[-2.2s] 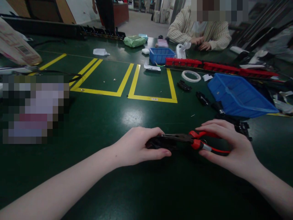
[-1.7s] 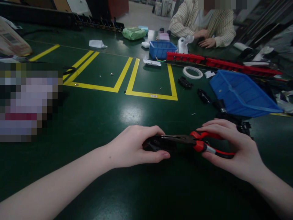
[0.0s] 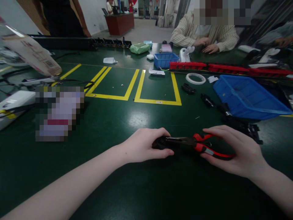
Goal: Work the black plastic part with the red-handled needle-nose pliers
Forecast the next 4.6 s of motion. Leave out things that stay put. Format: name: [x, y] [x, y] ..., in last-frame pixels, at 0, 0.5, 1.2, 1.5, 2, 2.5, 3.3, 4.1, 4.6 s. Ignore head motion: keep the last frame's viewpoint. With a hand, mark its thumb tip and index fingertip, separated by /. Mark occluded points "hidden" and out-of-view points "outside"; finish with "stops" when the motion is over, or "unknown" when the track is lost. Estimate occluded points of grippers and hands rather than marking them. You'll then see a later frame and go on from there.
red-handled needle-nose pliers: [198, 143] [201, 142] [200, 143] [199, 144] [203, 145] [197, 143] [197, 142] [192, 147] [193, 148]
black plastic part: [164, 144] [164, 144] [165, 143] [165, 144] [165, 145] [165, 141] [165, 138] [163, 144] [164, 147]
left hand: [173, 155]/[171, 143] [173, 154]/[171, 143] [173, 154]/[170, 143] [173, 154]/[170, 143] [173, 156]/[171, 143] [172, 151]/[170, 138] [172, 150]/[173, 133] [171, 162]/[177, 133] [167, 166]/[175, 133]

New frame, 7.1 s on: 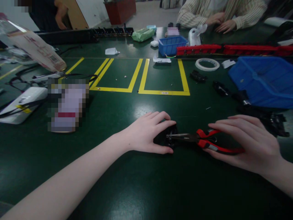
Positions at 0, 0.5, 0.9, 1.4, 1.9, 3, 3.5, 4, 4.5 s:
red-handled needle-nose pliers: [201, 139] [201, 138] [200, 137] [214, 130] [213, 121] [210, 122] [208, 134] [207, 136] [205, 137]
left hand: [173, 154]/[176, 124] [174, 155]/[176, 124] [173, 154]/[176, 123] [174, 151]/[174, 121] [168, 127]/[169, 118] [169, 138]/[176, 125] [172, 142]/[175, 127] stops
right hand: [207, 145]/[208, 127] [206, 146]/[205, 128] [205, 146]/[203, 128] [223, 139]/[216, 118] [244, 115]/[221, 114] [213, 130]/[210, 116] [207, 142]/[207, 125] [206, 144]/[205, 128] [206, 146]/[203, 131]

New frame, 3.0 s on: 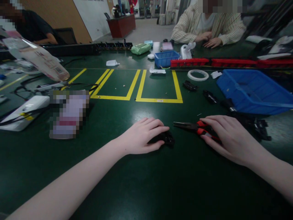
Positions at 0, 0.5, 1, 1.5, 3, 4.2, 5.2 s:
red-handled needle-nose pliers: [201, 128] [199, 139] [198, 141] [196, 141] [197, 141] stops
right hand: [203, 135]/[200, 122] [198, 146]/[197, 130] [198, 148]/[196, 133] [198, 150]/[194, 136] [199, 149]/[195, 136] [200, 149]/[197, 139] [203, 148]/[198, 139]

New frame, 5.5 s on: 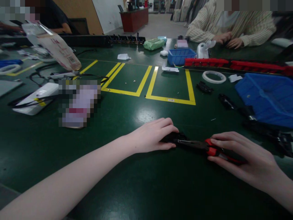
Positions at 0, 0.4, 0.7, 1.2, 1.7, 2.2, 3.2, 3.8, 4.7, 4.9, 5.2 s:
red-handled needle-nose pliers: [211, 147] [213, 146] [212, 147] [211, 148] [220, 138] [220, 136] [211, 133] [202, 119] [213, 119] [213, 124] [210, 125]
black plastic part: [173, 137] [175, 138] [175, 138] [175, 139] [175, 140] [175, 140] [175, 140] [174, 137] [180, 133] stops
left hand: [174, 147]/[179, 134] [176, 148]/[179, 133] [175, 148]/[178, 134] [176, 149]/[180, 135] [176, 149]/[179, 134] [176, 148]/[178, 135] [175, 148]/[178, 135] [175, 144]/[177, 133] [179, 139]/[183, 130] stops
right hand: [214, 156]/[210, 145] [215, 156]/[212, 144] [214, 157]/[211, 144] [212, 157]/[210, 145] [218, 145]/[219, 127] [220, 141]/[223, 127] [215, 144]/[214, 126] [200, 116]/[197, 115] [215, 112]/[210, 115] [216, 117]/[209, 119] [213, 118]/[206, 121]

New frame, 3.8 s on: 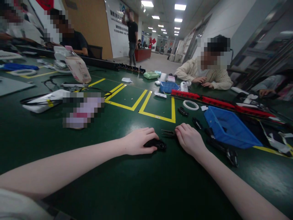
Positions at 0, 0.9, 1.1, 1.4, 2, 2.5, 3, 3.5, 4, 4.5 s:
red-handled needle-nose pliers: [178, 134] [185, 134] [184, 137] [182, 138] [182, 139] [183, 138] [182, 139] [182, 140] stops
black plastic part: [155, 144] [160, 142] stops
left hand: [156, 150]/[158, 142] [159, 146]/[163, 139] [160, 145]/[163, 140] [160, 145]/[163, 139] [160, 146]/[163, 138] [161, 146]/[164, 136] [162, 146]/[167, 133] [163, 147]/[166, 135] [165, 148]/[165, 138] [165, 148]/[165, 137]
right hand: [176, 131]/[176, 131] [186, 128]/[184, 131] [185, 132]/[182, 133] [184, 132]/[180, 135] [182, 133]/[180, 137] [184, 132]/[181, 135] [182, 134]/[181, 136] stops

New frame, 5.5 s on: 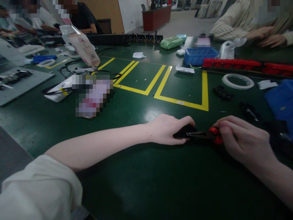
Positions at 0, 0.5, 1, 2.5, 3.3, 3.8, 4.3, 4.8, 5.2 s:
red-handled needle-nose pliers: [216, 136] [215, 135] [214, 136] [228, 136] [220, 143] [233, 138] [226, 141] stops
left hand: [186, 139]/[191, 127] [187, 140]/[192, 127] [186, 140]/[191, 128] [185, 140]/[190, 129] [182, 140]/[193, 129] [184, 139]/[194, 126] [189, 147]/[196, 134] stops
right hand: [219, 127]/[214, 130] [219, 126]/[215, 131] [217, 128]/[212, 132] [234, 127]/[223, 130] [218, 144]/[213, 126] [235, 134]/[230, 129] [230, 136]/[225, 133] stops

